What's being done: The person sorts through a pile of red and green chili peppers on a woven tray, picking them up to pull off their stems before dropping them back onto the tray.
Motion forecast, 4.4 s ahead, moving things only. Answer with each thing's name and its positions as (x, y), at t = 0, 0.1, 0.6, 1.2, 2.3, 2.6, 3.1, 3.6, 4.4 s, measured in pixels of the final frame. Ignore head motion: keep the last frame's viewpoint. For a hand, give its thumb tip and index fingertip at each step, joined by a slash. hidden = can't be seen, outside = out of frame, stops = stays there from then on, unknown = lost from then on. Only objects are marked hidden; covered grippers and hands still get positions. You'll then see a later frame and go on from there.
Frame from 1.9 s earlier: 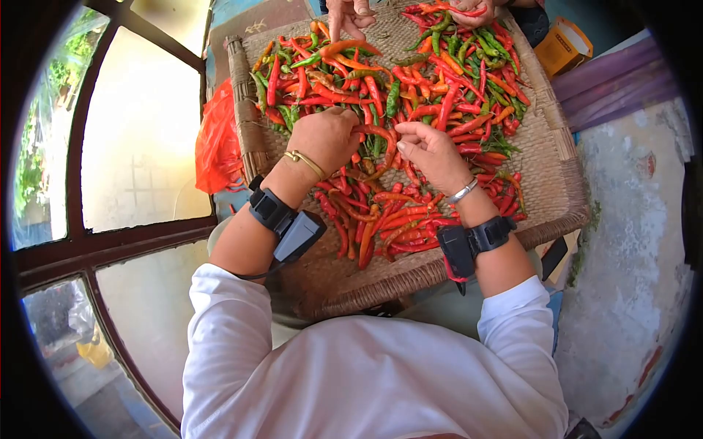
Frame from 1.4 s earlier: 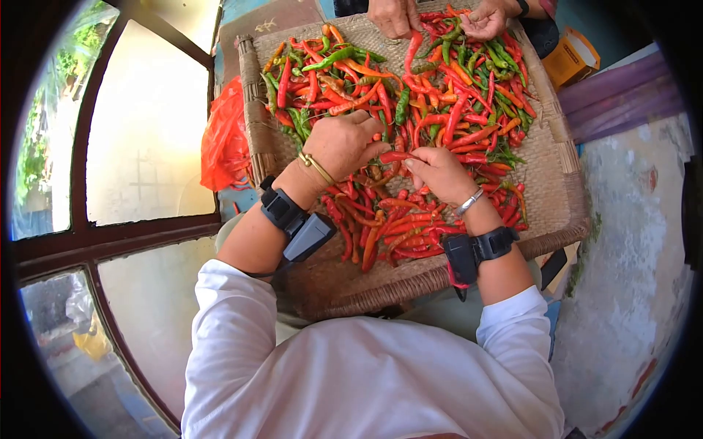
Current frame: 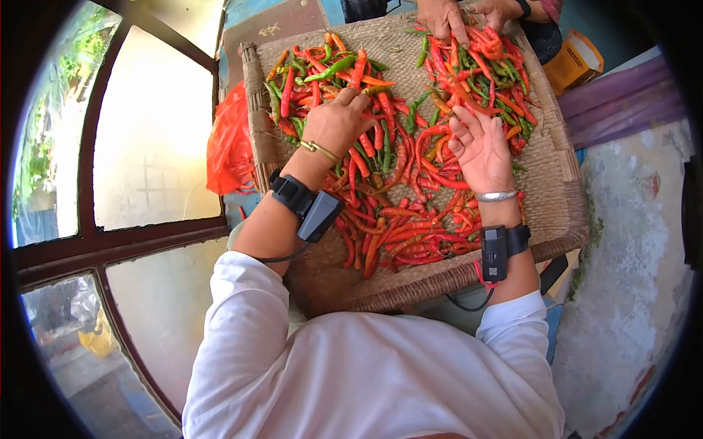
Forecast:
brownish chili: hidden hidden hidden hidden (386, 134) (396, 161) (415, 174) (410, 87) (410, 87)
left hand: (374, 121)/(366, 101) (363, 122)/(361, 101) (355, 123)/(355, 117) (407, 177)/(409, 167) (389, 146)/(391, 141) (380, 127)/(393, 127) (375, 120)/(373, 112) (377, 152)/(390, 137) (411, 176)/(409, 168)
right hand: (495, 113)/(474, 105) (474, 121)/(456, 115) (420, 155)/(410, 150) (402, 182)/(399, 167) (479, 121)/(462, 115) (400, 174)/(400, 179) (415, 166)/(417, 183) (436, 140)/(426, 137) (422, 151)/(419, 164)

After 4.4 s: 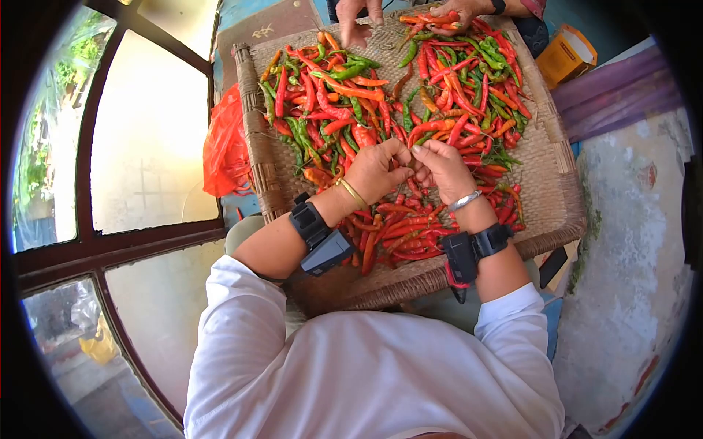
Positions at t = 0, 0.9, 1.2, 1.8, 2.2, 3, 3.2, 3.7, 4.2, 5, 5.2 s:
red chili: hidden (406, 154) (417, 141) hidden hidden hidden hidden hidden hidden hidden hidden
slim red chili: hidden hidden hidden (358, 162) (391, 154) hidden hidden hidden hidden hidden hidden
red chili: hidden hidden hidden hidden hidden (347, 122) (353, 130) (410, 167) hidden hidden hidden
orange-red chili: hidden hidden hidden hidden hidden hidden hidden hidden hidden (415, 199) (426, 218)
left hand: (406, 171)/(404, 163) (389, 152)/(391, 143) (406, 172)/(399, 163) (351, 143)/(356, 139) (374, 154)/(376, 149) (338, 131)/(332, 125) (346, 142)/(338, 134) (400, 186)/(393, 178) (339, 137)/(341, 117) (390, 185)/(384, 177) (401, 191)/(395, 187)
right hand: (416, 146)/(414, 159) (413, 147)/(400, 140) (408, 153)/(405, 155) (430, 137)/(419, 132) (402, 165)/(403, 147) (443, 124)/(435, 119) (415, 146)/(411, 140) (408, 154)/(406, 165) (448, 128)/(438, 122) (405, 177)/(403, 169) (406, 186)/(402, 177)

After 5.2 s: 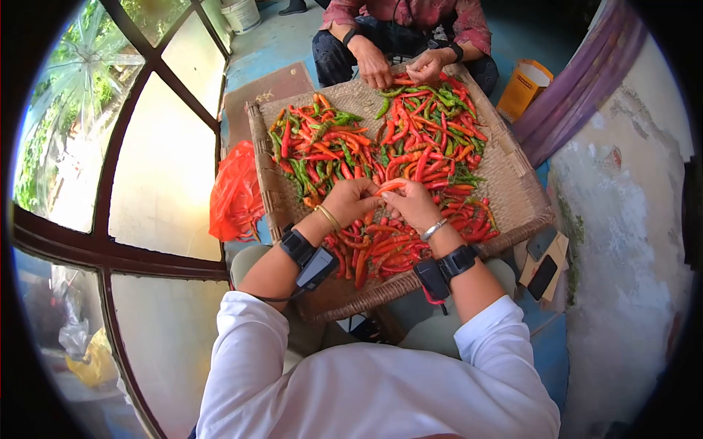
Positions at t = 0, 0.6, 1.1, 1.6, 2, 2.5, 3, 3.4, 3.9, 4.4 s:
orange-red chili: (390, 187) (400, 123) (400, 123) (400, 123) (400, 123) (400, 123) (400, 123) (400, 123) hidden hidden
large orange-red chili: hidden hidden hidden (398, 190) (401, 181) (398, 168) (408, 174) (410, 155) stops
orange chili: hidden hidden hidden hidden hidden hidden hidden hidden (355, 168) (386, 184)
left hand: (380, 199)/(375, 198) (370, 197)/(367, 189) (382, 206)/(389, 182) (395, 202)/(403, 194) (391, 186)/(393, 168) (403, 200)/(402, 194) (380, 207)/(364, 208) (382, 219)/(373, 216) (348, 170)/(350, 166) (372, 188)/(380, 175)
right hand: (383, 194)/(380, 191) (449, 136)/(447, 129) (412, 154)/(405, 152) (407, 190)/(402, 185) (389, 173)/(388, 161) (425, 145)/(403, 148) (430, 136)/(420, 132) (389, 175)/(386, 173) (384, 185)/(384, 181) (383, 192)/(391, 187)

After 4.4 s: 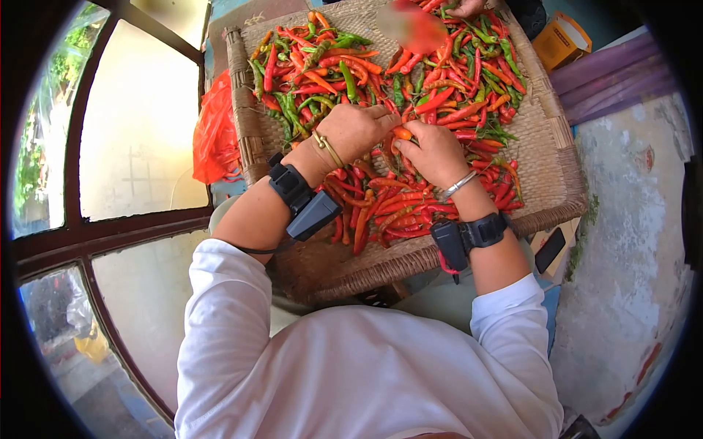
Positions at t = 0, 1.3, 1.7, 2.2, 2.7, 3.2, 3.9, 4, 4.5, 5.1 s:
orange chili: (402, 134) (422, 70) (422, 70) (422, 70) (422, 70) hidden hidden hidden hidden hidden
bright green chili: hidden hidden (393, 116) (423, 76) stops
red chili: hidden hidden hidden (337, 71) (392, 112) (412, 97) hidden hidden hidden hidden
left hand: (382, 135)/(394, 119) (359, 117)/(372, 106) (367, 105)/(368, 89) (333, 79)/(326, 60) (383, 132)/(378, 117) (360, 118)/(351, 108) (377, 140)/(362, 137) (385, 148)/(370, 143) (381, 157)/(384, 122) (392, 128)/(390, 127)
right hand: (397, 143)/(408, 137) (397, 135)/(401, 115) (401, 128)/(401, 133) (418, 108)/(408, 104) (403, 116)/(398, 115) (438, 92)/(432, 98) (394, 140)/(394, 110) (395, 140)/(392, 111) (436, 93)/(438, 95) (429, 101)/(422, 112)

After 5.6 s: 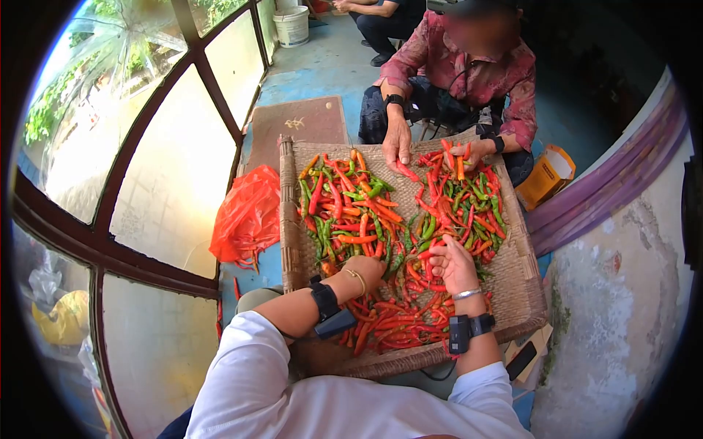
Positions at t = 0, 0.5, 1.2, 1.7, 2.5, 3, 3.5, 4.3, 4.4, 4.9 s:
green chili: hidden (396, 263) (413, 264) (440, 226) hidden hidden hidden hidden hidden hidden
long orange chili: hidden hidden hidden hidden (384, 221) (405, 265) (407, 254) (437, 223) stops
left hand: (384, 279)/(380, 266) (383, 278)/(381, 268) (410, 280)/(411, 248) (390, 267)/(390, 253) (368, 250)/(368, 245) (401, 268)/(401, 263) (391, 254)/(390, 239) (371, 253)/(375, 246) (372, 250)/(376, 244) (394, 275)/(398, 272)
right hand: (461, 240)/(448, 233) (410, 270)/(407, 260) (418, 259)/(411, 257) (461, 237)/(449, 230) (408, 269)/(402, 263) (404, 268)/(399, 257) (430, 249)/(422, 253) (413, 262)/(409, 256) (410, 264)/(406, 258) (404, 267)/(404, 255)

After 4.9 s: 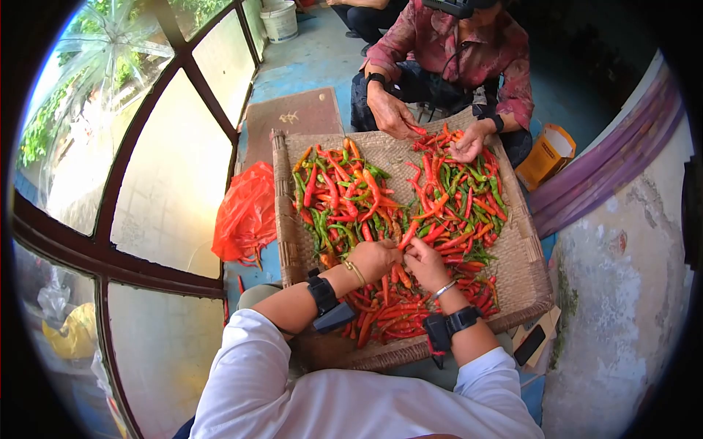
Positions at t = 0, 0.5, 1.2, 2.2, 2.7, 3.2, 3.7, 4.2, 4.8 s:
long red chili: (408, 235) (434, 231) hidden hidden hidden hidden hidden hidden hidden
olive green chili: hidden hidden hidden (405, 258) (419, 245) (430, 250) (446, 216) (449, 201) hidden
red chili: hidden hidden hidden hidden hidden hidden hidden (414, 253) (431, 241)
left hand: (393, 263)/(396, 260) (383, 240)/(383, 235) (358, 216)/(353, 204) (401, 269)/(399, 261) (377, 270)/(375, 266) (382, 262)/(380, 262) (392, 245)/(396, 243) (408, 249)/(414, 241) (395, 266)/(396, 253)
right hand: (403, 255)/(403, 242) (442, 228)/(431, 228) (416, 245)/(409, 243) (410, 246)/(407, 255) (428, 246)/(427, 255) (440, 249)/(442, 257) (454, 227)/(450, 220) (409, 261)/(408, 270) (451, 236)/(445, 231)

